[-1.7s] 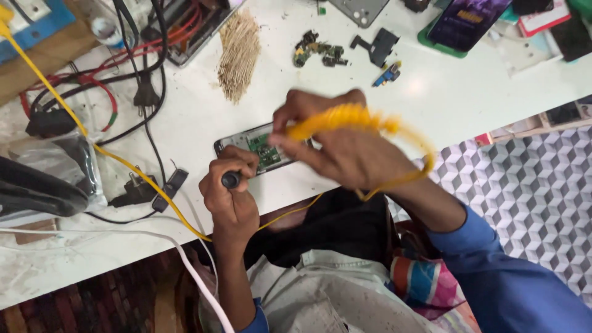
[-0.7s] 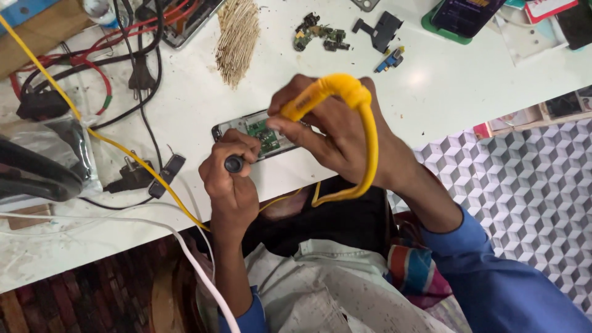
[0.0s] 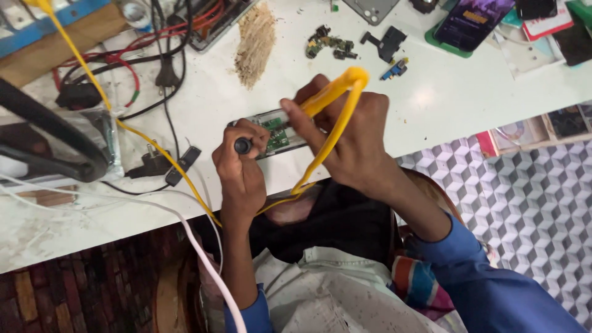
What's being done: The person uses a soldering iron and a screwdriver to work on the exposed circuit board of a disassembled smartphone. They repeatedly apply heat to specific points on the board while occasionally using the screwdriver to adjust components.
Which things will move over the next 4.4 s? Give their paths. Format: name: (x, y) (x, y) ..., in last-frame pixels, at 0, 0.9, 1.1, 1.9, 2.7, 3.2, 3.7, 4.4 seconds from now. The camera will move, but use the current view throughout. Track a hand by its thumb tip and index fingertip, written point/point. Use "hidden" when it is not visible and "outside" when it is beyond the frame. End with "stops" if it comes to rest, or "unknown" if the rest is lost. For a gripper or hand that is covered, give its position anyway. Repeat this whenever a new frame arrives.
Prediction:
yellow soldering iron: (316, 103) (341, 72) (336, 84) (327, 80) (381, 116) (372, 122) stops
black and green screwdriver: (243, 145) (248, 143) (252, 147) (254, 152) (252, 153) (249, 159) (250, 160) (251, 154)
left hand: (249, 139)/(255, 142) (255, 136)/(257, 141) (253, 144)/(260, 142) (260, 142)/(262, 146) (258, 141)/(260, 148) (258, 146)/(261, 150) (258, 152)/(261, 151) (259, 146)/(261, 148)
right hand: (285, 111)/(296, 105) (348, 71)/(341, 67) (339, 78)/(337, 81) (330, 82)/(324, 74) (394, 101)/(383, 113) (385, 104)/(378, 115) (387, 107)/(378, 118) (382, 108)/(375, 118)

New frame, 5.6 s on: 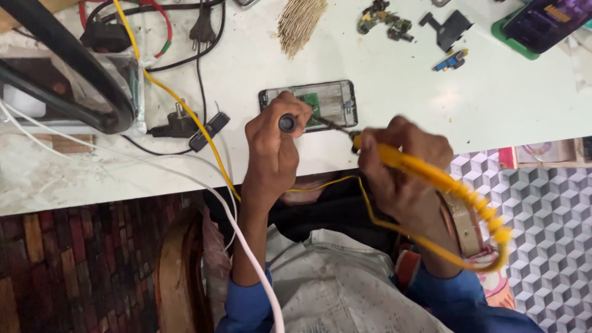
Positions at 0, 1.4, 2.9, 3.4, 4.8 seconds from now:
yellow soldering iron: (388, 154) (400, 50) (429, 122) (425, 131) (391, 151)
black and green screwdriver: (288, 122) (262, 117) (287, 122) (289, 129) (288, 123)
left hand: (291, 119)/(300, 115) (268, 111)/(278, 115) (295, 112)/(301, 117) (291, 131)/(300, 121) (293, 119)/(303, 116)
right hand: (363, 136)/(379, 141) (396, 46)/(397, 41) (458, 96)/(438, 116) (452, 110)/(432, 125) (362, 118)/(377, 133)

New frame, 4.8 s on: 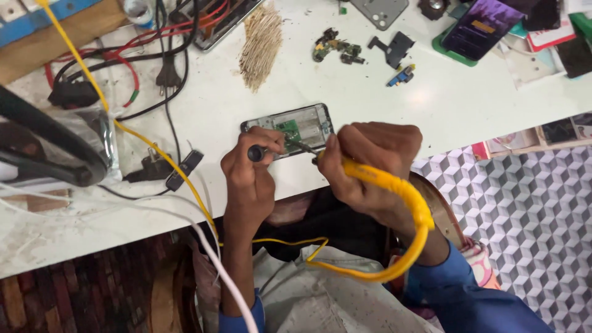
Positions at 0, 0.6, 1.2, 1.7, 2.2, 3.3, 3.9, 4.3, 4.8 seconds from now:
yellow soldering iron: (353, 168) (346, 133) (335, 121) (334, 112) (295, 105) (288, 148) (290, 154) (297, 156) (296, 164)
black and green screwdriver: (258, 153) (221, 144) (232, 144) stops
left hand: (264, 148)/(272, 144) (251, 173)/(267, 151) (277, 152)/(278, 122) (350, 112)/(348, 79) (333, 109)/(325, 95) (311, 141)/(299, 107) (312, 146)/(298, 110) (323, 151)/(312, 115) (321, 157)/(309, 126)
right hand: (323, 141)/(338, 153) (314, 130)/(319, 119) (301, 104)/(332, 125) (339, 140)/(368, 90) (475, 44)/outside (488, 65)/(529, 22) (508, 72)/(543, 29) (543, 80)/(591, 36) (554, 83)/outside

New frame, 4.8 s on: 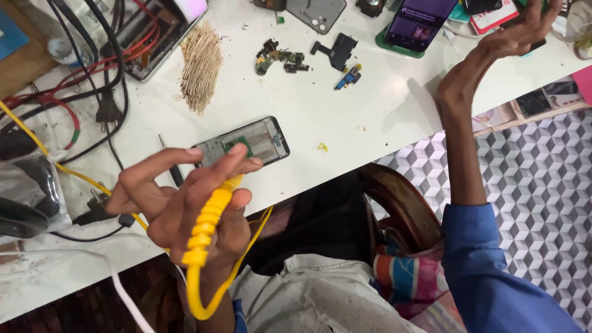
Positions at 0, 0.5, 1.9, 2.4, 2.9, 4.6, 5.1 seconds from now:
yellow soldering iron: (225, 190) (238, 203) (225, 203) (223, 208) (225, 215) (228, 213) (278, 193)
left hand: (247, 179)/(238, 147) (254, 209)/(253, 181) (251, 210)/(247, 175) (249, 215)/(243, 178) (251, 212)/(246, 174) (251, 227)/(247, 188) (340, 215)/(329, 199)
right hand: (509, 60)/(547, 10) (470, 70)/(458, 10) (440, 64)/(482, 8) (419, 64)/(439, 6) (421, 52)/(448, 8) unknown

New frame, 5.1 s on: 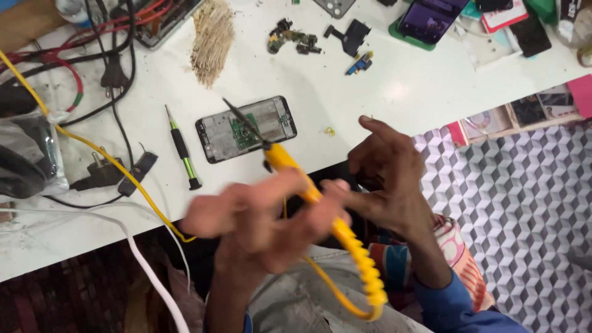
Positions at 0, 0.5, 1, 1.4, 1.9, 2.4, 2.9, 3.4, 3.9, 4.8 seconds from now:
yellow soldering iron: (287, 166) (343, 149) (325, 89) (314, 98) (278, 160) (249, 170) (236, 192) (253, 214) (245, 218) (228, 225)
left hand: (347, 193)/(337, 176) (358, 174)/(384, 173) (269, 169)/(234, 146) (320, 177)/(322, 169) (302, 194)/(293, 213) (270, 223)/(261, 245) (260, 246)/(251, 267) (275, 285)/(264, 294) (265, 270)/(263, 295) (234, 285)/(238, 303)
right hand: (334, 178)/(366, 128) (347, 187)/(355, 150) (337, 77)/(339, 76) (314, 123)/(314, 97) (390, 101)/(443, 25) (451, 48)/outside (444, 61)/(468, 2) (447, 59)/outside (448, 67)/(499, 2) (458, 66)/(497, 16)

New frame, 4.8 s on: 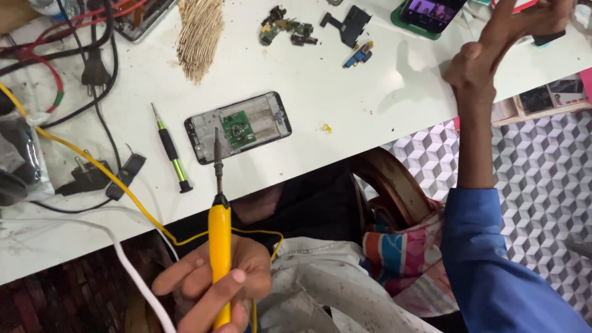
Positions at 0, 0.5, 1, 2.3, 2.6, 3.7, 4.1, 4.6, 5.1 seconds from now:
yellow soldering iron: (220, 231) (234, 224) (245, 214) (229, 233) (245, 225) (221, 210) (221, 224) (225, 238) (213, 243)
left hand: (227, 292)/(230, 314) (239, 272)/(245, 304) (254, 266)/(248, 291) (242, 284)/(247, 323) (261, 275)/(260, 316) (243, 264)/(233, 299) (245, 288)/(234, 323) (251, 299)/outside (231, 310)/(227, 325)
right hand: (464, 54)/outside (462, 55)/(498, 10) (469, 56)/(497, 21) (476, 44)/(488, 4) (461, 50)/(483, 5) (446, 66)/(497, 8) (424, 78)/(459, 22) (426, 74)/(471, 15) (445, 67)/(476, 11)

